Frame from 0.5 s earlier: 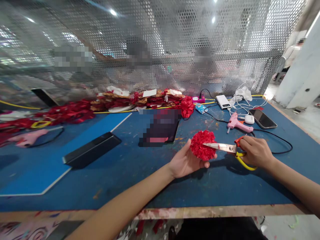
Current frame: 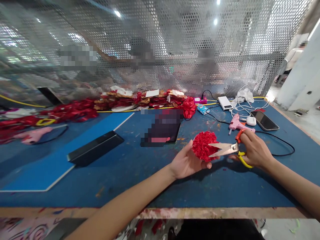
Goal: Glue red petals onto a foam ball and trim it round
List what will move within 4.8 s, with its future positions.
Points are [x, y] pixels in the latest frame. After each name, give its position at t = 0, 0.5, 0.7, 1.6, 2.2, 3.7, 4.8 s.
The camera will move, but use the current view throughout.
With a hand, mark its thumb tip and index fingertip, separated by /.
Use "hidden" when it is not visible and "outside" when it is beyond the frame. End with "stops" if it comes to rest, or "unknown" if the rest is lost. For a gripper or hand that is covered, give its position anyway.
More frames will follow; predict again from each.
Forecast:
red petal ball: [206, 146] [207, 144] [206, 145] [206, 144] [207, 143] [212, 148] [206, 159]
scissors with yellow and red handles: [234, 148] [234, 154] [235, 153] [234, 149] [237, 147] [234, 136] [233, 137]
left hand: [195, 139]/[213, 141] [198, 149]/[210, 135] [199, 150]/[210, 135] [208, 157]/[197, 136] [207, 152]/[196, 134] [210, 156]/[207, 139] [153, 116]/[155, 118]
right hand: [230, 153]/[237, 144] [231, 157]/[240, 150] [234, 152]/[242, 153] [229, 155]/[239, 146] [238, 145]/[245, 149] [235, 142]/[241, 141] [231, 144]/[238, 143]

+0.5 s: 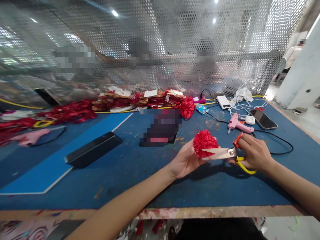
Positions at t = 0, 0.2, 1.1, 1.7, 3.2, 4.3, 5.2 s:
red petal ball: [206, 144] [205, 144] [205, 144] [205, 142] [210, 148] [205, 158] [205, 158]
scissors with yellow and red handles: [233, 153] [234, 152] [233, 148] [236, 146] [233, 135] [231, 136] [208, 136]
left hand: [196, 148]/[208, 135] [197, 149]/[208, 134] [206, 156]/[195, 136] [205, 152]/[194, 134] [209, 156]/[205, 139] [151, 117]/[154, 118] [190, 137]/[196, 135]
right hand: [229, 156]/[238, 149] [233, 152]/[241, 152] [228, 154]/[237, 145] [236, 144]/[243, 148] [233, 141]/[240, 140] [230, 143]/[237, 142] [215, 150]/[217, 145]

